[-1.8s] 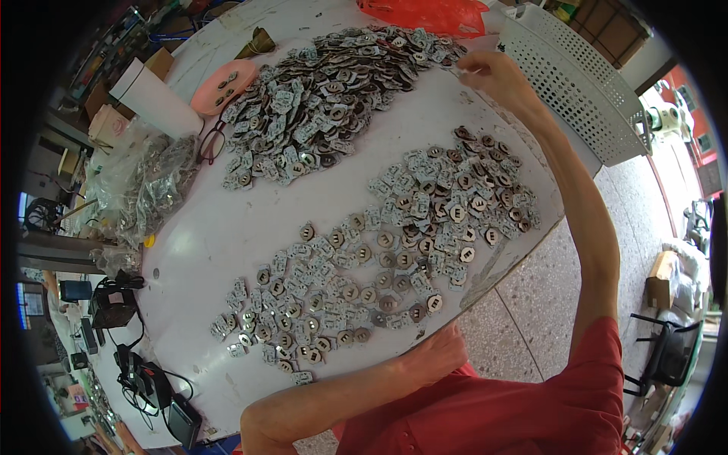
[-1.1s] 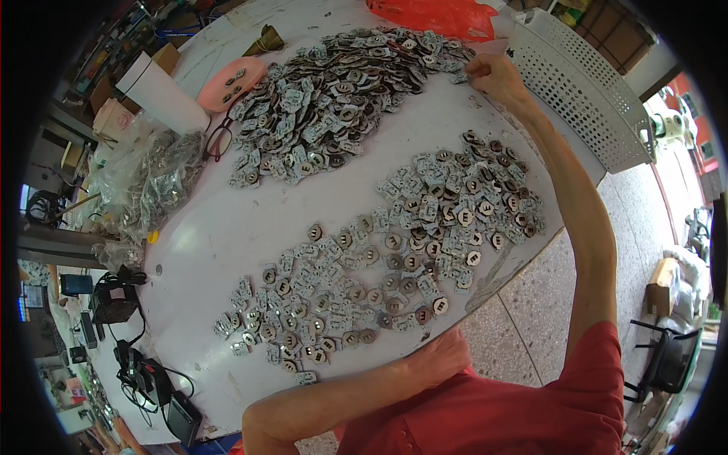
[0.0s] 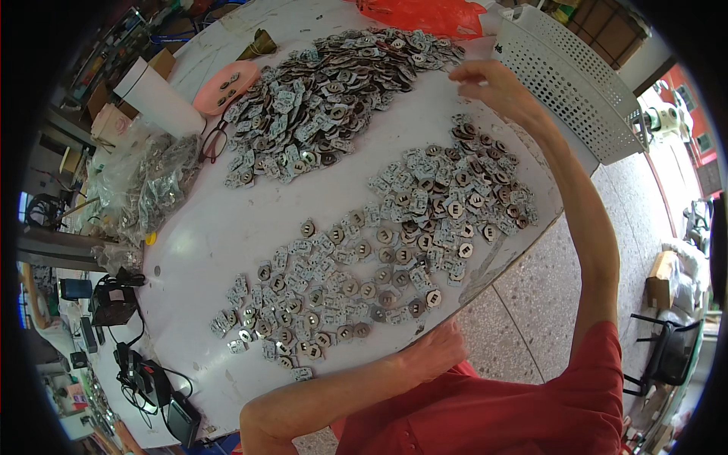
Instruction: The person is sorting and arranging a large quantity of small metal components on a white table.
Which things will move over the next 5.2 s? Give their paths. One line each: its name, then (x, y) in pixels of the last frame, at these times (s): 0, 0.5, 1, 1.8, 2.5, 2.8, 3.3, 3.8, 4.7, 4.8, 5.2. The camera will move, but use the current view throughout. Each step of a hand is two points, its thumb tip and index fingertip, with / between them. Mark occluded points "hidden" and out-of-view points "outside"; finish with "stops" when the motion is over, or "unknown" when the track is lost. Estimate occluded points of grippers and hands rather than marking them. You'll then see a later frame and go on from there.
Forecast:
small metal component: hidden (453, 69) (467, 77) (457, 90) hidden hidden hidden hidden hidden hidden hidden
small metal component: hidden hidden hidden hidden (435, 63) (455, 69) hidden hidden hidden hidden hidden
small metal component: hidden hidden hidden hidden hidden hidden hidden (458, 55) (473, 76) (475, 81) (472, 161)
right hand: (463, 92)/(453, 78) (451, 77)/(450, 62) (474, 77)/(471, 73) (466, 98)/(467, 89) (442, 64)/(439, 57) (460, 70)/(458, 71) (459, 139)/(453, 131) (458, 59)/(460, 46) (477, 81)/(478, 72) (479, 88)/(480, 78) (479, 168)/(477, 158)

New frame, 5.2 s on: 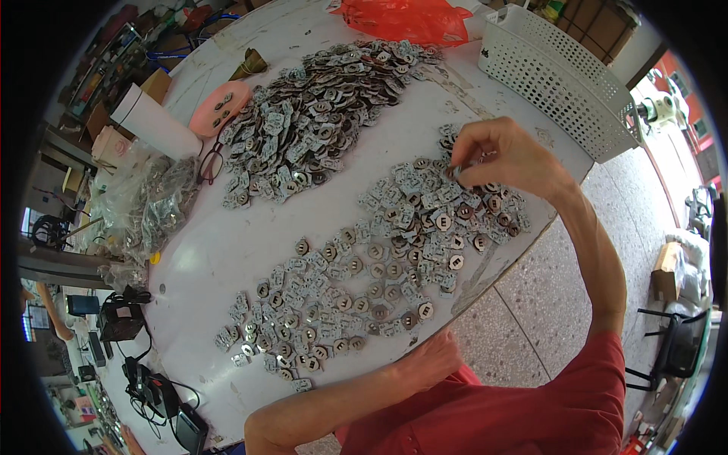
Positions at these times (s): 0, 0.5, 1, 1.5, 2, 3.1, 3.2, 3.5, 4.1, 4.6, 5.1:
small metal component: hidden hidden (433, 67) (450, 146) hidden hidden hidden hidden hidden hidden hidden
small metal component: hidden hidden hidden hidden hidden hidden hidden hidden (417, 83) (413, 88) (452, 121)
right hand: (464, 179)/(462, 169) (432, 66)/(436, 52) (437, 76)/(437, 65) (457, 149)/(451, 139) (438, 105)/(435, 91) (457, 103)/(455, 94) (457, 109)/(455, 99) (442, 110)/(440, 102) (428, 84)/(423, 75) (420, 93)/(417, 78) (469, 118)/(447, 108)

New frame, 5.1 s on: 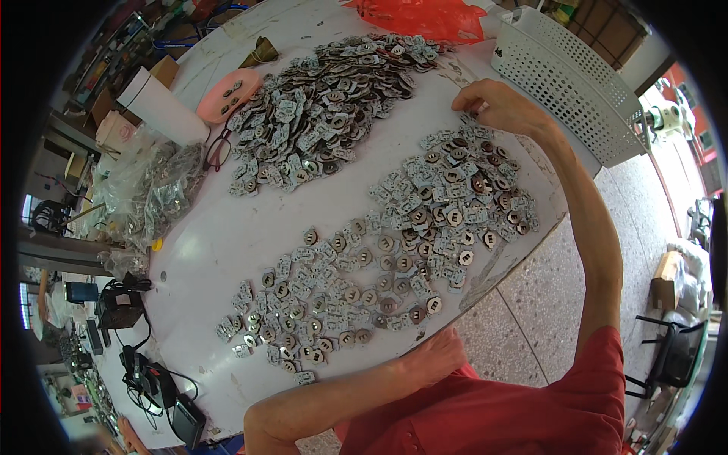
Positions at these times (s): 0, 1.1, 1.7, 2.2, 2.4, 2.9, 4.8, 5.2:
small metal component: hidden (435, 80) (451, 75) (454, 80) (461, 84) (464, 88) hidden hidden
right hand: (484, 115)/(462, 104) (440, 88)/(436, 73) (455, 79)/(450, 72) (461, 83)/(455, 77) (470, 86)/(463, 75) (473, 94)/(463, 84) (477, 119)/(471, 115) (437, 80)/(438, 72)

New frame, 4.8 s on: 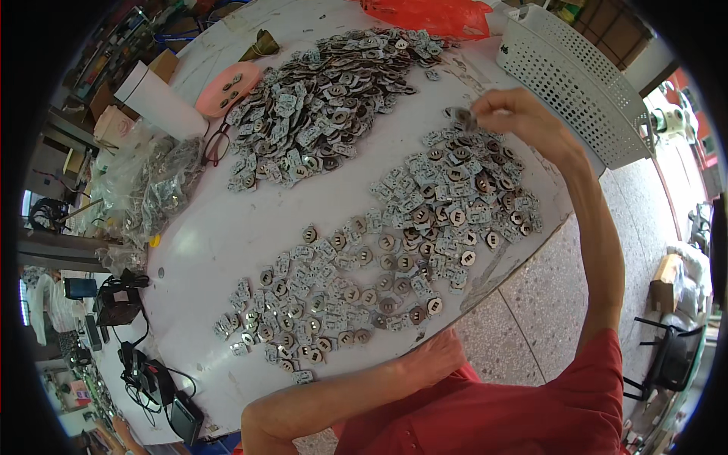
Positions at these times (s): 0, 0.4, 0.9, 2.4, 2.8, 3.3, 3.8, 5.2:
small metal component: hidden hidden hidden (463, 67) (486, 126) hidden hidden hidden
right hand: (480, 117)/(474, 112) (439, 76)/(441, 68) (448, 65)/(445, 55) (470, 73)/(467, 65) (492, 121)/(489, 121) (442, 86)/(439, 72) (453, 89)/(454, 74) (439, 65)/(441, 54)

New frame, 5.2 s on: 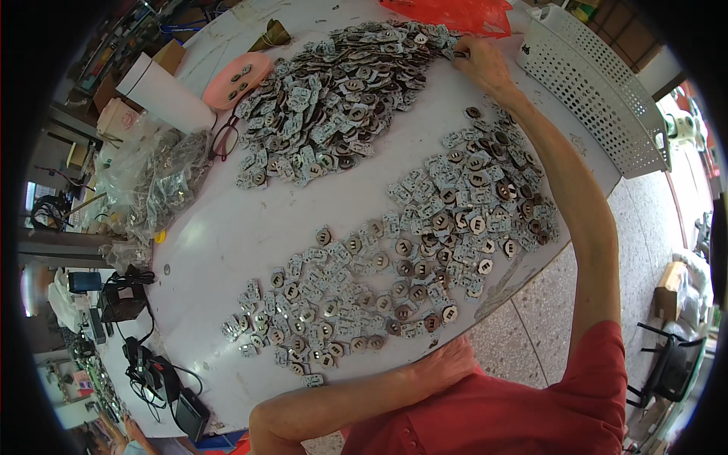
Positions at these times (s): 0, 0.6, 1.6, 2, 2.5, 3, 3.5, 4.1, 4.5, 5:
small metal component: hidden hidden hidden (467, 56) (468, 60) (484, 128) hidden hidden hidden hidden
right hand: (456, 62)/(458, 50) (457, 54)/(457, 50) (451, 52)/(457, 41) (469, 60)/(468, 53) (468, 66)/(470, 57) (494, 126)/(492, 124) (458, 59)/(458, 48) (452, 66)/(454, 59) (462, 72)/(460, 61) (454, 78)/(451, 68)

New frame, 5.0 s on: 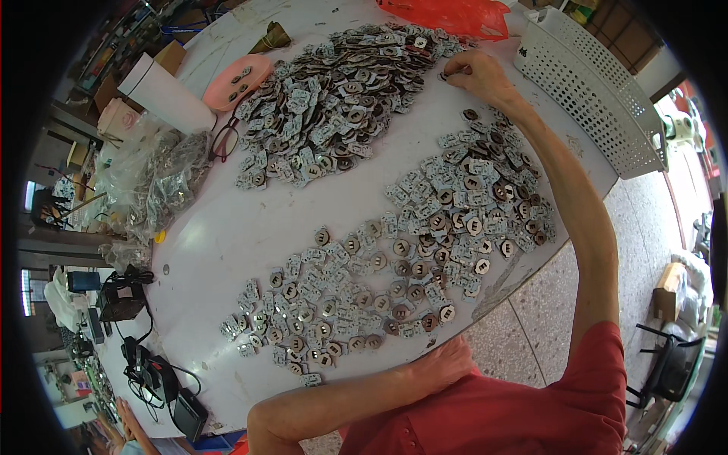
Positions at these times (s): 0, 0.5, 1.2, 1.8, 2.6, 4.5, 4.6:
small metal component: (445, 76) (472, 136) hidden hidden hidden hidden hidden
small metal component: hidden hidden (458, 52) (462, 60) (451, 65) hidden hidden
right hand: (452, 81)/(449, 70) (485, 144)/(478, 136) (461, 57)/(463, 43) (464, 68)/(465, 53) (454, 73)/(458, 59) (461, 61)/(456, 44) (458, 61)/(453, 43)

